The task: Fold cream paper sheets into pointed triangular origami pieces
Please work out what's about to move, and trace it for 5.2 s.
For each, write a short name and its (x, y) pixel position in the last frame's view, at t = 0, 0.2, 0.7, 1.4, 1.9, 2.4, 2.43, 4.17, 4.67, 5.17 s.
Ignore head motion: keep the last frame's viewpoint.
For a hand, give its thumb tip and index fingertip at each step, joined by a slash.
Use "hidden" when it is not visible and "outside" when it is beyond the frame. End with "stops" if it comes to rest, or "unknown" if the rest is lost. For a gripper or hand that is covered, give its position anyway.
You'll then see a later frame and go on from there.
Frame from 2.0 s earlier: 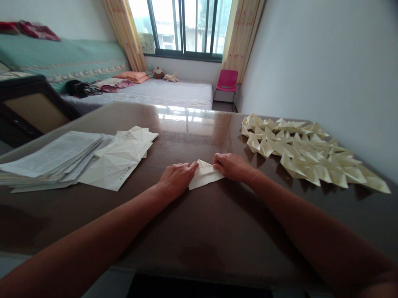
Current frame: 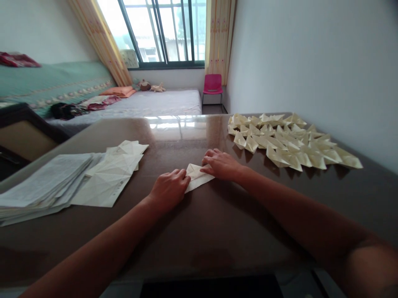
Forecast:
folded cream origami paper: (197, 176) (197, 176) (200, 177) (188, 178) (189, 162) (194, 171) (194, 171) (199, 167) (200, 168) (206, 169)
left hand: (183, 183)/(185, 185) (185, 183)/(186, 184) (185, 183)/(187, 183) (187, 167)/(189, 163) (179, 167)/(179, 165) (183, 182)/(187, 184) (184, 182)/(186, 184) (192, 181)/(200, 174) (191, 180)/(196, 178) (204, 172)/(206, 168)
right hand: (202, 169)/(205, 164) (202, 175)/(205, 167) (206, 174)/(206, 166) (191, 165)/(193, 154) (200, 163)/(200, 163) (208, 177)/(203, 178) (208, 176)/(204, 178) (206, 180)/(202, 178) (217, 171)/(218, 173) (213, 170)/(211, 169)

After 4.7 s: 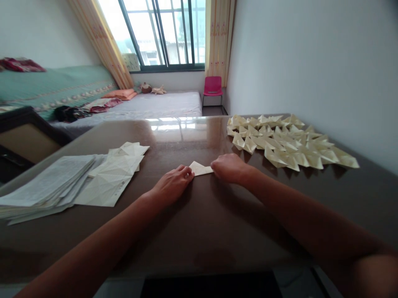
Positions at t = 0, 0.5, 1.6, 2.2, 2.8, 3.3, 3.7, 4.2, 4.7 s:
folded cream origami paper: (200, 169) (205, 170) (205, 170) (205, 170) (204, 169) (198, 170) (194, 176) (190, 174) (191, 173)
left hand: (191, 181)/(196, 178) (203, 172)/(205, 168) (204, 172)/(206, 170) (204, 172)/(205, 165) (205, 172)/(204, 164) (203, 174)/(197, 164) (202, 172)/(197, 168) (198, 167)/(195, 167) (197, 165)/(193, 165)
right hand: (216, 172)/(217, 173) (212, 171)/(210, 169) (218, 172)/(210, 174) (210, 168)/(210, 169) (210, 170)/(210, 170) (209, 170)/(210, 170) (209, 170)/(208, 169) (204, 168)/(203, 166) (205, 166)/(204, 163)

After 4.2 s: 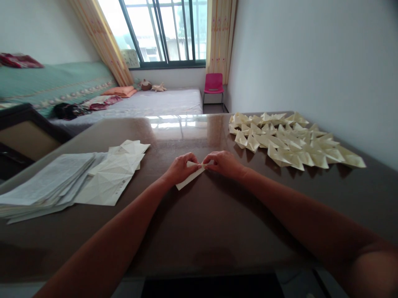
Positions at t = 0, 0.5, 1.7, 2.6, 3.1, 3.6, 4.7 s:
folded cream origami paper: (192, 173) (193, 172) (205, 151) (197, 172) (200, 171) (200, 173) (199, 179)
left hand: (200, 166)/(197, 166) (199, 164)/(195, 164) (186, 152)/(186, 147) (185, 173)/(193, 180) (197, 169)/(196, 165) (200, 169)/(200, 161) (204, 167)/(201, 168)
right hand: (206, 166)/(205, 165) (208, 165)/(206, 162) (214, 156)/(215, 167) (210, 159)/(207, 160) (207, 161)/(207, 155) (205, 160)/(204, 160) (203, 164)/(207, 168)

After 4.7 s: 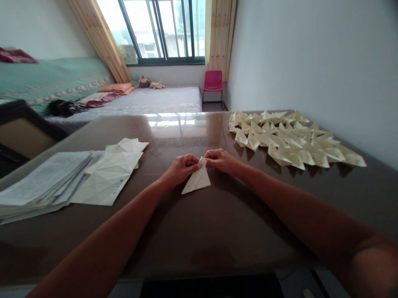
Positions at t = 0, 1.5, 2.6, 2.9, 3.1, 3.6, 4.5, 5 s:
folded cream origami paper: (198, 178) (205, 173) (212, 169) (209, 166) (210, 165) (199, 165) (201, 168) (201, 168)
left hand: (204, 166)/(201, 166) (203, 160)/(199, 163) (200, 156)/(198, 158) (206, 163)/(204, 164) (206, 163)/(206, 164) (206, 164)/(201, 161) (192, 167)/(195, 164) (192, 171)/(195, 172)
right hand: (203, 162)/(207, 166) (199, 158)/(197, 158) (202, 157)/(208, 164) (203, 151)/(206, 159) (203, 150)/(204, 157) (199, 154)/(197, 154) (210, 163)/(205, 161) (214, 168)/(206, 169)

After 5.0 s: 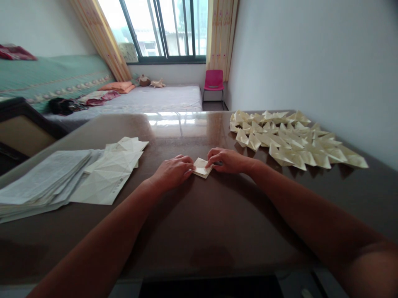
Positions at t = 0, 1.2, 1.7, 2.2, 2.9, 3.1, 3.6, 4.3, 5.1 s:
folded cream origami paper: (201, 168) (202, 167) (204, 168) (203, 167) (202, 168) (201, 168) (202, 168) (201, 168) (200, 155)
left hand: (192, 171)/(195, 172) (196, 173)/(201, 171) (196, 175)/(201, 174) (198, 172)/(201, 171) (194, 164)/(195, 160) (195, 164)/(196, 159) (195, 169)/(201, 167) (191, 173)/(196, 170) (194, 159)/(191, 159)
right hand: (215, 168)/(207, 169) (207, 173)/(204, 175) (211, 164)/(211, 165) (209, 174)/(206, 166) (205, 162)/(207, 160) (205, 162)/(207, 159) (208, 169)/(203, 166) (203, 166)/(209, 162) (199, 163)/(203, 157)

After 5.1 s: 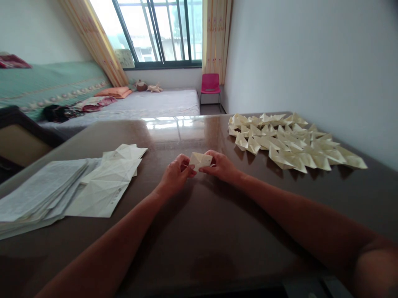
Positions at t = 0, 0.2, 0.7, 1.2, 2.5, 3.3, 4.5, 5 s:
folded cream origami paper: (200, 161) (199, 166) (202, 169) (201, 169) (200, 167) (203, 170) (201, 164) (197, 167)
left hand: (195, 165)/(191, 165) (194, 169)/(194, 159) (196, 173)/(196, 177) (195, 170)/(198, 163) (190, 175)/(192, 177) (196, 175)/(196, 170) (203, 170)/(203, 163) (197, 165)/(197, 164)
right hand: (200, 170)/(203, 163) (206, 167)/(204, 167) (210, 173)/(209, 175) (207, 168)/(206, 164) (207, 169)/(205, 164) (208, 172)/(200, 158) (203, 158)/(205, 165) (199, 163)/(200, 161)

